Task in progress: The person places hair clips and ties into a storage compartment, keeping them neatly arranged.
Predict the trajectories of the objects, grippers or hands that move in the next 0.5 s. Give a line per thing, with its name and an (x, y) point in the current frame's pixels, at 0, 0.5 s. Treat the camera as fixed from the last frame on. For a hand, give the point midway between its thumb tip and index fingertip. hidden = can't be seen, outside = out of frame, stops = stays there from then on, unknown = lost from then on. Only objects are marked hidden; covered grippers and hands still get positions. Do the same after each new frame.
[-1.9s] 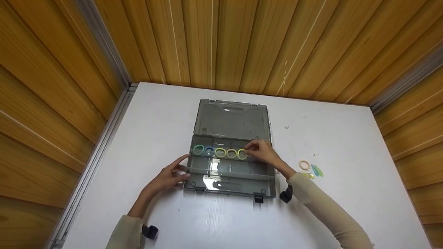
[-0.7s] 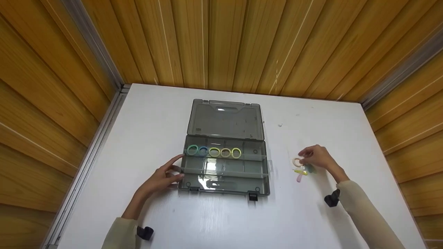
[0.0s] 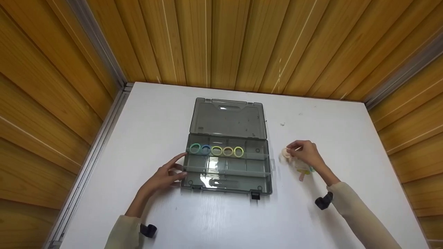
pale peach hair tie: (287, 153) (259, 147)
right hand: (291, 152) (266, 147)

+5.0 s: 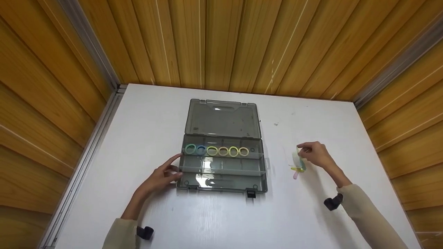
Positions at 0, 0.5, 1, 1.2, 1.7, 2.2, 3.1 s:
light green hair clip: (299, 151) (259, 147) (222, 153) (214, 156) (199, 159) (191, 162) (190, 165)
right hand: (302, 153) (264, 151) (227, 158) (220, 161) (205, 163) (197, 166) (198, 165)

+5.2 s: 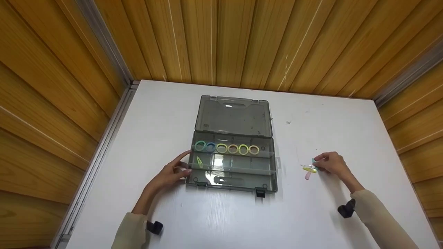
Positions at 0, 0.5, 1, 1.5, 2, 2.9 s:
turquoise hair clip: (315, 165) (310, 156) (265, 153) (236, 157) (223, 161) (212, 161)
right hand: (318, 165) (310, 156) (268, 152) (238, 156) (224, 160) (216, 163)

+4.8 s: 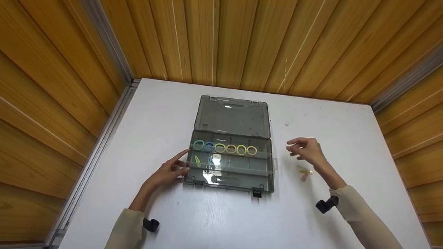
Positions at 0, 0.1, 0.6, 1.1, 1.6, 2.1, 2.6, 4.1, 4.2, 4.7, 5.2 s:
white hair clip: (303, 168) (303, 168) (303, 168) (303, 168) (304, 165) (305, 164) (307, 164) (241, 157) (239, 157) (229, 159) (224, 160)
right hand: (292, 148) (302, 152) (317, 167) (307, 170) (306, 168) (308, 166) (311, 166) (246, 160) (243, 160) (234, 162) (231, 164)

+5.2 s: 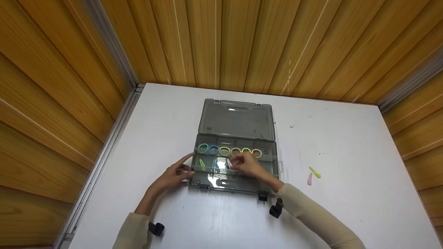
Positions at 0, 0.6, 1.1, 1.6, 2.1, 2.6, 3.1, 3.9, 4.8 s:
right hand: (235, 167) (234, 167) (233, 167) (233, 167) (265, 156) (308, 158) (315, 170) stops

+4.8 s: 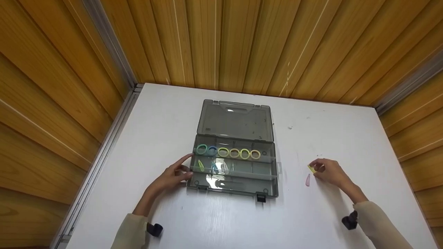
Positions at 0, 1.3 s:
yellow hair clip: (313, 170) (271, 156)
right hand: (316, 173) (275, 158)

